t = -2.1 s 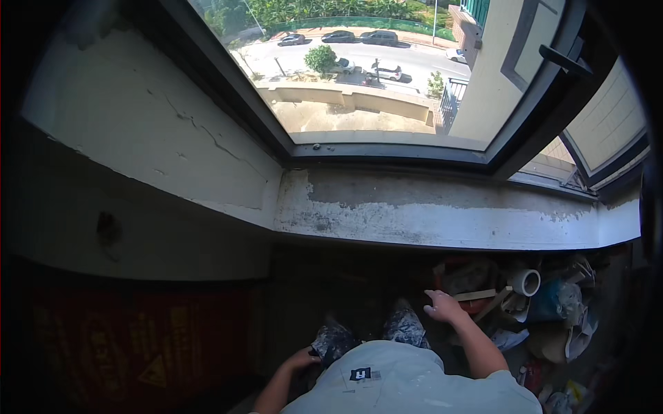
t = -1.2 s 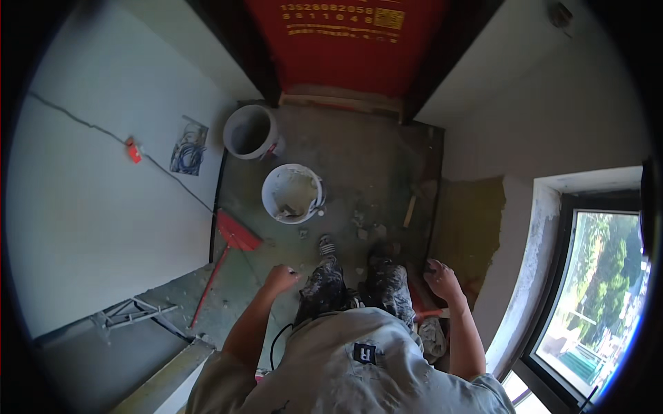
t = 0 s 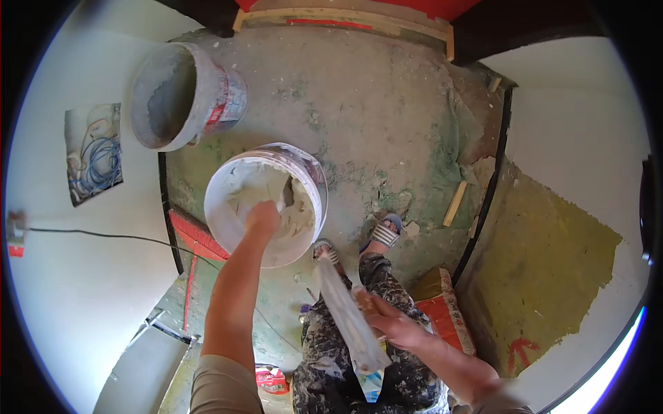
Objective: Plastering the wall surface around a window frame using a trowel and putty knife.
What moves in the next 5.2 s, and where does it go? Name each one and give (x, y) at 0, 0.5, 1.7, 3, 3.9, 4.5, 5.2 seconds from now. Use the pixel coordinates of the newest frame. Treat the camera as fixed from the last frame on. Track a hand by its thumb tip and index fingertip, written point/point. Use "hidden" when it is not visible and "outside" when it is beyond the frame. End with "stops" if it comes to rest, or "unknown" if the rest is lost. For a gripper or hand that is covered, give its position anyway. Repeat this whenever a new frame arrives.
rectangular steel plastering trowel: (350, 314) (396, 311) outside hidden hidden hidden hidden
wide putty knife: (285, 196) (280, 208) outside hidden hidden hidden hidden
left hand: (272, 218)/(270, 215) (264, 222)/(258, 214) outside unknown
right hand: (368, 319)/(359, 312) (408, 325)/(404, 306) unknown

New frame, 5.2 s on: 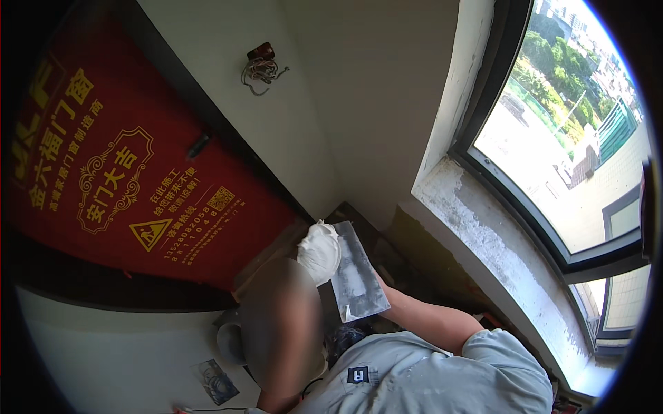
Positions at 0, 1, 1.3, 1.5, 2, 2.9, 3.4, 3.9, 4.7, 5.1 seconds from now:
rectangular steel plastering trowel: (354, 272) hidden hidden hidden hidden (439, 0) (382, 234) (373, 262) outside hidden
wide putty knife: (318, 255) hidden hidden hidden hidden (321, 225) (322, 227) (321, 217) (349, 211) (359, 208)
left hand: (308, 293)/(301, 292) (311, 196)/(304, 194) (320, 185)/(313, 186) (322, 191)/(315, 194) (317, 188)/(312, 196) (331, 245)/(325, 260) (311, 283)/(299, 278) (285, 243)/(288, 239) (323, 232)/(318, 239) (350, 229)/(347, 233)

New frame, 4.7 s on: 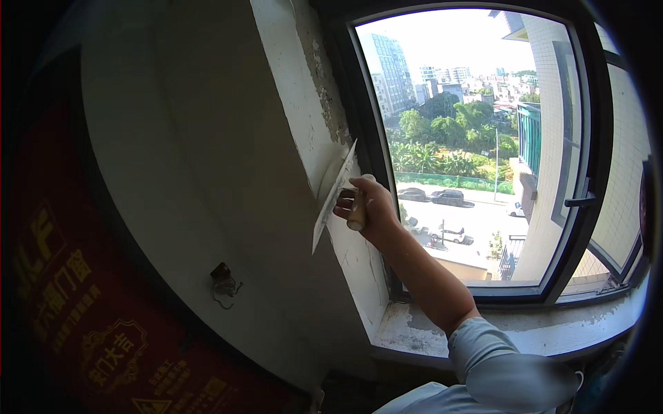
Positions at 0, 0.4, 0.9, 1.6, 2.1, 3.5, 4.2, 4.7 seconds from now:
rectangular steel plastering trowel: (336, 195) (257, 8) (351, 263) (369, 357) (374, 349) (369, 396) outside outside
wide putty knife: (326, 376) (335, 371) (349, 353) (401, 385) (361, 393) (263, 400) (264, 393) hidden
left hand: (313, 397)/(311, 404) (334, 388)/(333, 393) (358, 394)/(346, 402) outside/(371, 413) outside outside outside outside
right hand: (355, 182)/(349, 183) (305, 0)/(297, 5) (361, 276)/(346, 254) (375, 352)/(374, 357) (384, 359)/(377, 352) (373, 399)/(373, 395) outside outside

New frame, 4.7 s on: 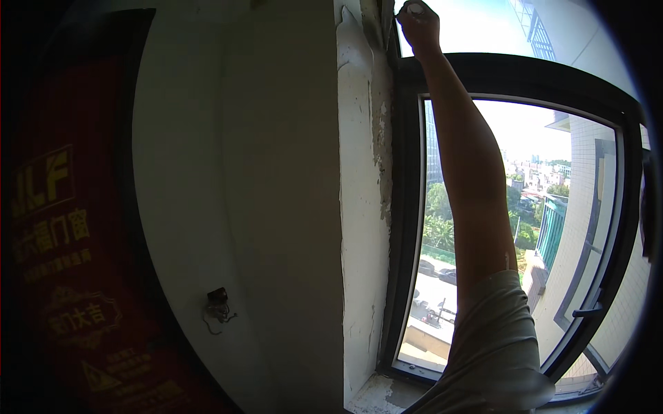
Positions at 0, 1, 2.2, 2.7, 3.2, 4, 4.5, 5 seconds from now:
rectangular steel plastering trowel: (394, 14) (416, 10) (388, 32) (382, 27) (403, 24) (401, 25) (387, 41) (394, 51)
right hand: (403, 17)/(400, 10) (408, 24)/(406, 22) (401, 33)/(400, 31) (397, 33)/(396, 30) (399, 47)/(397, 44) (403, 41)/(402, 38) (399, 54)/(396, 50) (402, 62)/(401, 59)

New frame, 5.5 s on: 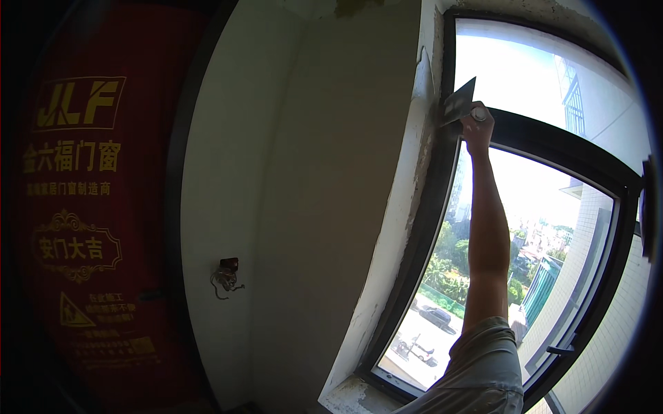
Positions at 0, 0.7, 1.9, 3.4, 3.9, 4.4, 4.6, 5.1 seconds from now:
rectangular steel plastering trowel: (458, 102) (453, 127) (445, 111) (465, 171) (478, 95) (476, 91) (476, 99) (479, 100)
right hand: (462, 117)/(464, 113) (464, 132)/(466, 129) (458, 109)/(457, 112) (479, 155)/(476, 161) (465, 92)/(471, 87) (467, 96)/(469, 88) (469, 103)/(470, 92) (472, 102)/(474, 93)

